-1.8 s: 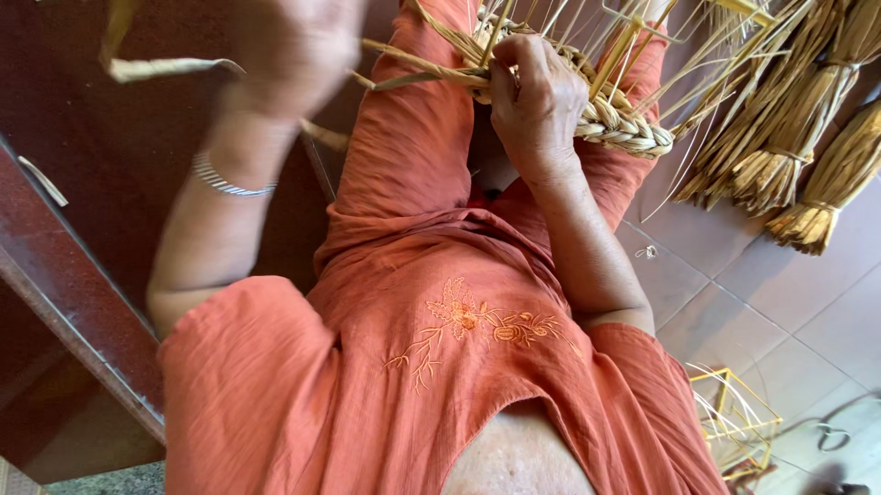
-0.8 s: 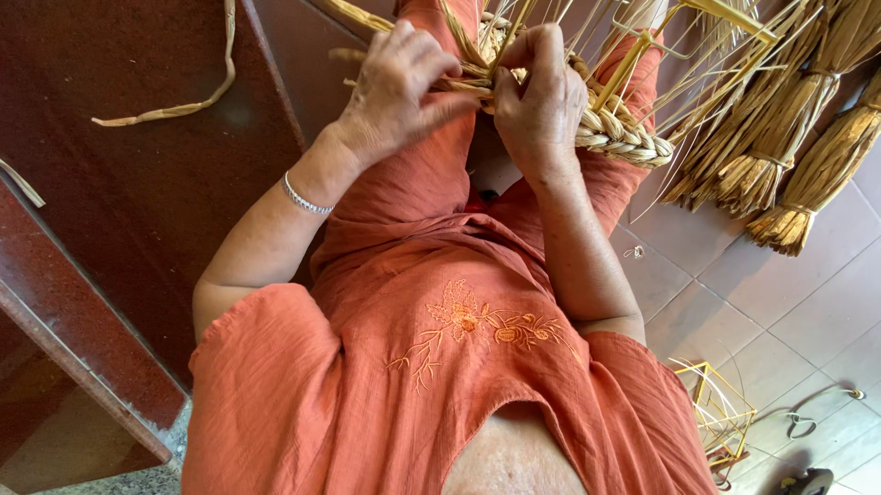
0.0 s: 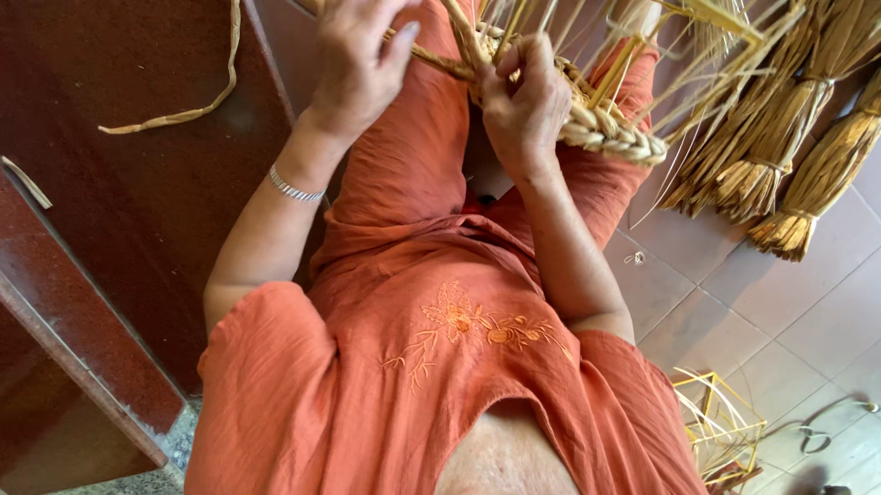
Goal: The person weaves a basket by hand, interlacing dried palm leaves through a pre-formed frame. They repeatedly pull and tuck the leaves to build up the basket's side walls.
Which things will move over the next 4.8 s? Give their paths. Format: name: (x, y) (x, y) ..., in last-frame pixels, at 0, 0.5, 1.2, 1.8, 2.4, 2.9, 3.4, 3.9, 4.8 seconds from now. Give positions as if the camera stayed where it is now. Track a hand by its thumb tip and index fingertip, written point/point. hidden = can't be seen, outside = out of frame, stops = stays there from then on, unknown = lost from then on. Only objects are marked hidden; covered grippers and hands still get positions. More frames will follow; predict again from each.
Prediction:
partly woven basket on wire frame: (599, 94) (560, 35) (574, 80) (573, 95) (577, 91) (553, 86) (570, 99) (558, 96) (558, 91)
long dried leaf strand: (223, 94) (445, 36) (495, 130) (517, 160) (542, 168) (582, 186) (585, 188) (533, 138) (594, 86)
left hand: (414, 26)/(418, 3) (414, 12)/outside (493, 107)/(478, 117) (631, 140)/(635, 135) (653, 128)/(660, 134) (608, 93)/(616, 93) (552, 145)/(554, 118) (609, 139)/(608, 140) (640, 142)/(647, 140)
right hand: (498, 69)/(516, 74) (754, 31)/(788, 34) (677, 118)/(677, 106) (647, 131)/(656, 126) (659, 123)/(662, 116) (655, 129)/(657, 126) (651, 122)/(674, 117) (652, 137)/(654, 123) (639, 118)/(640, 110)

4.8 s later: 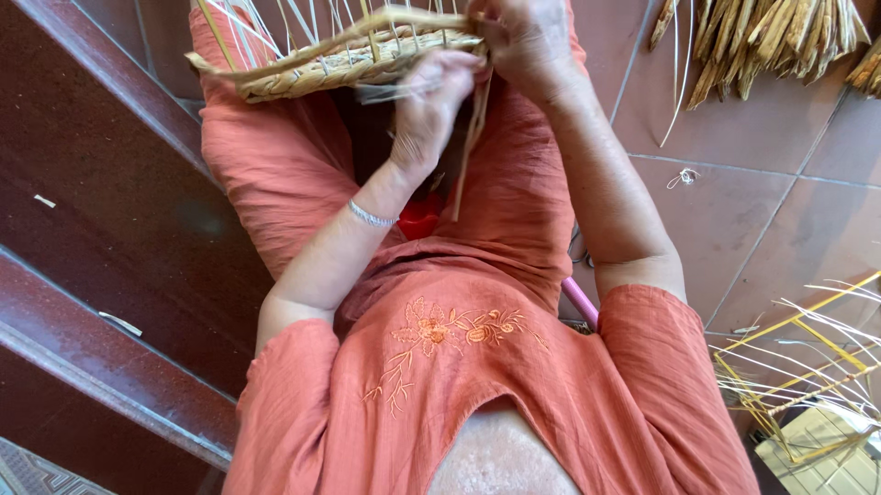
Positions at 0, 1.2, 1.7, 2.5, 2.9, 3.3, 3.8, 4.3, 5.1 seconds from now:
partly woven basket on wire frame: (358, 49) (341, 54) (339, 43) (329, 45) (392, 37) (347, 44) (347, 44) (370, 44) (299, 55)
long dried leaf strand: (344, 34) (312, 60) (297, 55) (302, 135) (278, 136) (283, 145) (329, 114) (254, 83) (280, 128)
left hand: (465, 61)/(476, 53) (424, 59)/(426, 44) (431, 51)/(443, 6) (410, 46)/(425, 43) (399, 54)/(386, 8) (395, 69)/(392, 71) (299, 87)/(276, 57) (353, 75)/(350, 66) unknown
right hand: (483, 22)/(476, 13) (467, 44)/(453, 24) (463, 17)/(468, 11) (440, 21)/(444, 4) (439, 37)/(439, 30) (438, 17)/(448, 20) (429, 8)/(451, 6) (418, 30)/(409, 12) (417, 19)/(417, 9)

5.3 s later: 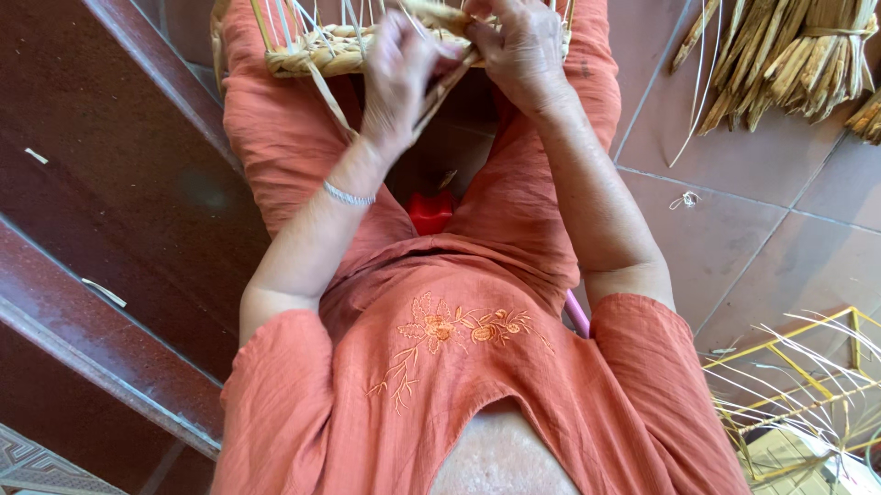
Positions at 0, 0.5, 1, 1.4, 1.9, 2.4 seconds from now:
partly woven basket on wire frame: (351, 41) (426, 38) (426, 36) (419, 38) (390, 36) (434, 43)
long dried leaf strand: (337, 117) (247, 127) (243, 142) (240, 149) (240, 149) (247, 137)
left hand: (431, 32)/(436, 31) (407, 42)/(401, 5) (419, 63)/(403, 46) (401, 46)/(404, 39) (440, 61)/(446, 41) outside/(429, 5)
right hand: (473, 25)/(473, 10) (461, 41)/(463, 31) (462, 10)/outside (461, 55)/(446, 23) (461, 36)/(463, 24) (456, 24)/(454, 11)

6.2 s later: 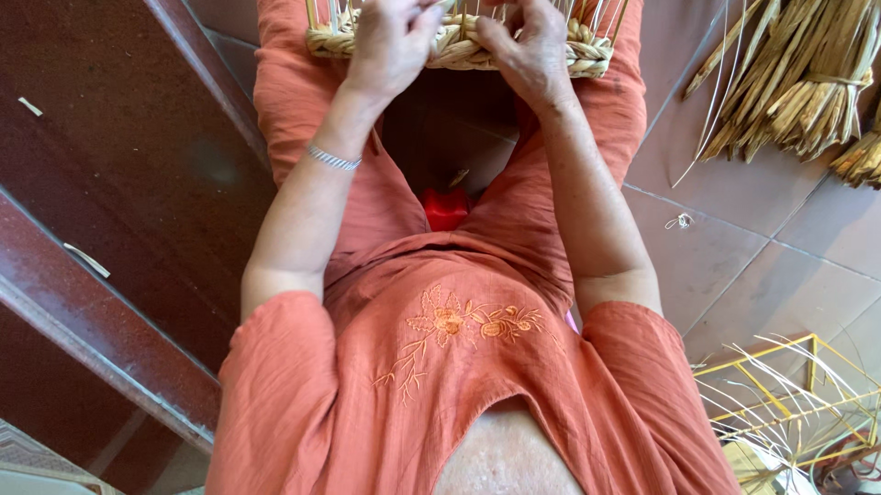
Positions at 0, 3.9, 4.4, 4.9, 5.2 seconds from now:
partly woven basket on wire frame: (457, 37) (426, 7) (425, 27) outside (455, 1)
second dried leaf strand: (719, 51) (719, 51) (744, 83) (769, 113) (783, 130)
left hand: outside (395, 19)/outside (340, 37)/(331, 35) (361, 35)/(343, 35) (355, 42)/(336, 41)

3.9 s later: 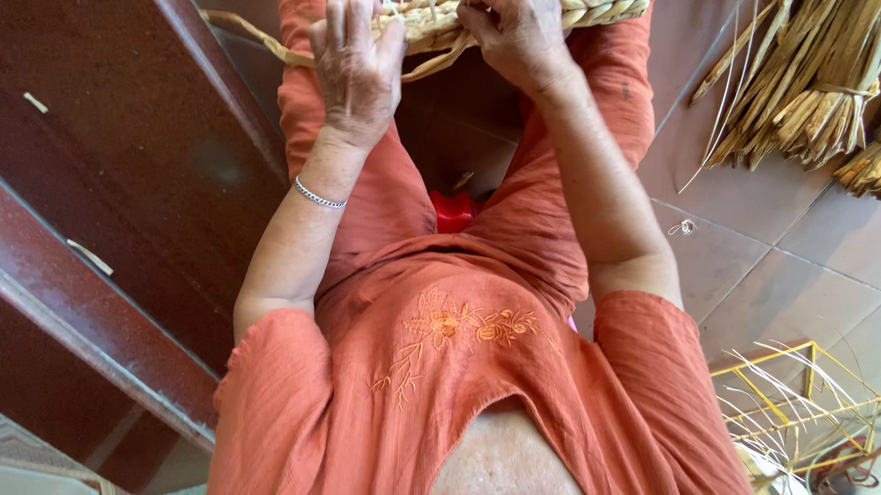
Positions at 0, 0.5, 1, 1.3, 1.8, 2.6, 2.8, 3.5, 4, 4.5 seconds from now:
partly woven basket on wire frame: (440, 19) (438, 36) (478, 0) (466, 9) (452, 14) (528, 104) (528, 104) (448, 36) (441, 1) (448, 1)
second dried leaf strand: (730, 52) (749, 89) (768, 123) (779, 142) (678, 205) (793, 325) (540, 208) (140, 159) (230, 140) (222, 138)
left hand: (409, 29)/(402, 6) (354, 45)/(345, 44) (373, 42)/(355, 42) (367, 49)/(348, 49) (363, 60)/(343, 60) (527, 224)/(539, 200) (323, 131)/(357, 135) (321, 57)/(320, 48) (423, 20)/(413, 4) (445, 14)/(447, 5)

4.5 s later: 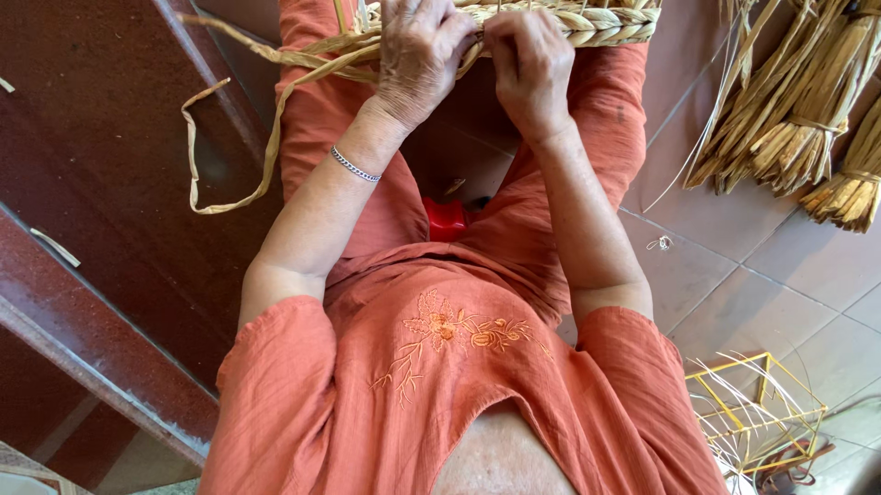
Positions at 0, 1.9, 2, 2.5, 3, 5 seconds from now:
partly woven basket on wire frame: (482, 19) (538, 13) (539, 14) (540, 23) (540, 24) (522, 18)
second dried leaf strand: (273, 144) (269, 167) (269, 165) (360, 166) (351, 163) (232, 98)
left hand: (471, 28)/(475, 20) outside outside (398, 41)/outside (365, 55)/(359, 68) (363, 31)/(342, 14)
right hand: (490, 29)/(494, 31) (463, 9)/(463, 6) (463, 9)/(462, 6) (462, 29)/(448, 18) (448, 1)/(468, 8) (425, 13)/(435, 11)

